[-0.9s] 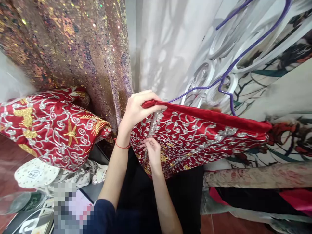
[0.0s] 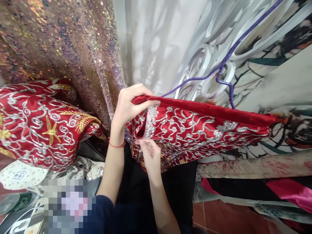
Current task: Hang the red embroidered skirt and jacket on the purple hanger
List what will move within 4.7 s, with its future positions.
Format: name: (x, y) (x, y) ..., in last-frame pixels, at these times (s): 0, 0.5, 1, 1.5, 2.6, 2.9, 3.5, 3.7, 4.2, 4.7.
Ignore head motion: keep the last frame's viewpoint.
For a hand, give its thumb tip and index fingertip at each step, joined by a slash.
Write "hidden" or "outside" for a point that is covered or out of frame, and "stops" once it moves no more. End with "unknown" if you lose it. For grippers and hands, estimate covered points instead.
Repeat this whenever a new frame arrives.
red embroidered skirt: (178, 131) (180, 132) (182, 134) (183, 135) (178, 131) (178, 132) (192, 131) (200, 135) (202, 134) (181, 136)
left hand: (159, 99)/(155, 101) (159, 101)/(154, 102) (159, 102)/(154, 102) (161, 102)/(155, 102) (140, 143)/(143, 145) (143, 144)/(146, 150) (141, 119)/(138, 116) (157, 81)/(146, 85) (147, 101)/(140, 87) (137, 141)/(133, 134)
right hand: (141, 139)/(140, 141) (141, 140)/(141, 140) (140, 141)/(138, 143) (142, 140)/(141, 140) (140, 132)/(139, 135) (144, 121)/(143, 124) (162, 123)/(159, 123) (167, 127)/(162, 127) (150, 145)/(147, 147) (151, 142)/(148, 144)

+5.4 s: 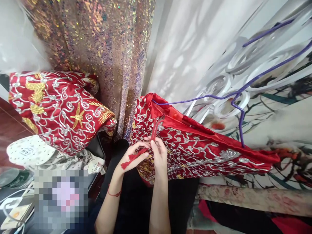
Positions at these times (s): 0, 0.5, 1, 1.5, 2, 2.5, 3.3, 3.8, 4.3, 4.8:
red embroidered skirt: (185, 146) (188, 147) (192, 149) (190, 150) (186, 145) (185, 146) (188, 145) (196, 147) (181, 146) (210, 150)
left hand: (148, 153)/(149, 149) (144, 144)/(146, 144) (150, 143)/(152, 143) (147, 142)/(144, 140) (142, 143)/(139, 145) (140, 148)/(139, 151) (135, 124)/(136, 127) (154, 131)/(156, 127) (148, 106)/(147, 109) (165, 107)/(161, 111)
right hand: (153, 141)/(149, 139) (151, 152)/(148, 152) (164, 153)/(163, 148) (149, 151)/(143, 149) (146, 152)/(142, 156) (141, 148)/(139, 148) (195, 158)/(200, 150) (160, 141)/(163, 130) (186, 116)/(180, 117) (176, 114)/(169, 115)

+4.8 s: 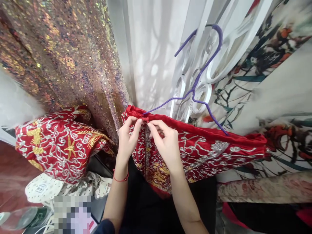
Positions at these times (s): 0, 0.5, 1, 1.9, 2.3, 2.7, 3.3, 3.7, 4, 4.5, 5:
red embroidered skirt: (185, 153) (204, 151) (203, 154) (198, 156) (215, 158) (195, 160) (182, 152) (180, 152) (176, 150) (155, 154) (154, 170)
red embroidered jacket: (58, 142) (58, 142) (58, 142) (58, 142) (58, 142) (58, 142) (58, 142) (58, 142) (58, 142) (58, 142) (59, 152)
left hand: (141, 120)/(142, 123) (134, 124)/(135, 122) (139, 131)/(142, 132) (150, 137)/(148, 139) (131, 120)/(133, 122) (125, 115)/(128, 113) (131, 123)/(136, 113) (125, 118)/(127, 117) (127, 112)/(125, 105) (139, 142)/(133, 126) (100, 167)/(100, 162)
right hand: (150, 124)/(147, 126) (164, 123)/(158, 124) (154, 132)/(146, 129) (147, 134)/(144, 132) (166, 125)/(162, 125) (178, 124)/(174, 123) (230, 139)/(236, 133) (255, 134)/(252, 134) (250, 128)/(246, 127) (179, 139)/(178, 130) (67, 163)/(67, 164)

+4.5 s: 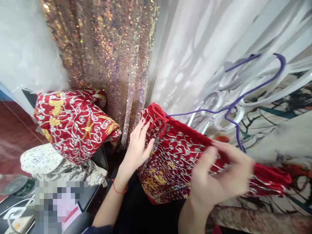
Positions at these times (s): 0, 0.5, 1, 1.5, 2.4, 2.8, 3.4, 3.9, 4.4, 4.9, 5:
red embroidered skirt: (178, 156) (175, 172) stops
red embroidered jacket: (73, 125) (71, 127) (48, 136) (107, 112) (117, 135) (121, 132) (147, 105) (143, 107) (169, 116) (148, 150) (149, 149)
purple hanger: (231, 107) (231, 107) (231, 107) (231, 107) (231, 107) (231, 107) (231, 107) (231, 107) (231, 107) (238, 94) (229, 105)
left hand: (153, 140)/(151, 123) (105, 154)/(105, 148) (61, 153)/(66, 146) (86, 133)/(93, 128) unknown
right hand: (206, 149)/(211, 139) (79, 141)/(77, 141) (76, 120)/(80, 127) (133, 84)/(143, 75) (121, 117)/(119, 114) (129, 103)/(126, 105) (180, 80)/(177, 82) (179, 101)/(177, 101) (191, 105)/(190, 109) (216, 116)/(206, 111) (236, 119)/(224, 113)

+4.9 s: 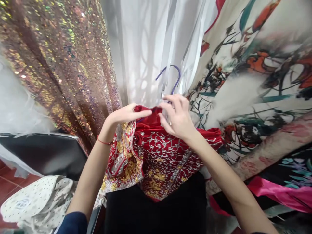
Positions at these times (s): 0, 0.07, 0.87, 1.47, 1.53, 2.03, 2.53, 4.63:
red embroidered jacket: (124, 153) (125, 151) (138, 146) (130, 148) (130, 148) (130, 131) (121, 123) (189, 138)
purple hanger: (172, 93) (170, 102) (168, 100) stops
left hand: (152, 115)/(147, 121) (152, 118)/(149, 122) (169, 99)/(168, 109) (150, 116)/(148, 112) (143, 120)/(140, 112) (135, 152)/(122, 141) (92, 119)/(92, 116) (160, 139)/(158, 129)
right hand: (162, 112)/(158, 110) (172, 110)/(168, 108) (171, 133)/(182, 134) (189, 128)/(189, 129) (194, 125)/(196, 127) (191, 131)/(191, 131) (194, 134)/(187, 131) (215, 162)/(213, 160)

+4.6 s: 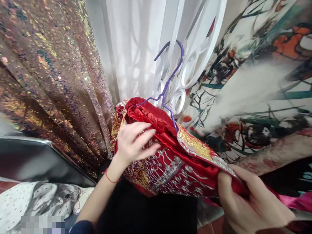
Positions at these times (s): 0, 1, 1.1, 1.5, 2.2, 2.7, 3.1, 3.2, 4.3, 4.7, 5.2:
red embroidered jacket: (190, 140) (122, 125) (121, 128) (124, 133) (192, 144) (182, 151) (175, 153) (171, 151) (167, 150) (177, 150) (168, 145)
purple hanger: (163, 95) (163, 95) (163, 95) (163, 95) (171, 88) (171, 84) (169, 96) stops
left hand: (157, 144)/(155, 132) (200, 123)/(200, 108) (204, 129)/(199, 108) (196, 124)/(185, 103) (183, 107)/(178, 106) (190, 102)/(177, 100) (168, 129)/(166, 119) (168, 133)/(161, 124) (125, 128)/(115, 125) (101, 118)/(106, 113) (122, 130)/(116, 127)
right hand: (220, 169)/(220, 167) (217, 136)/(214, 137) (219, 137)/(215, 138) (237, 153)/(230, 152) (194, 167)/(192, 174) (156, 168)/(154, 177) (197, 167)/(192, 168) (214, 164)/(215, 160) (203, 153)/(212, 143) (237, 126)/(236, 121) (191, 134)/(207, 124)

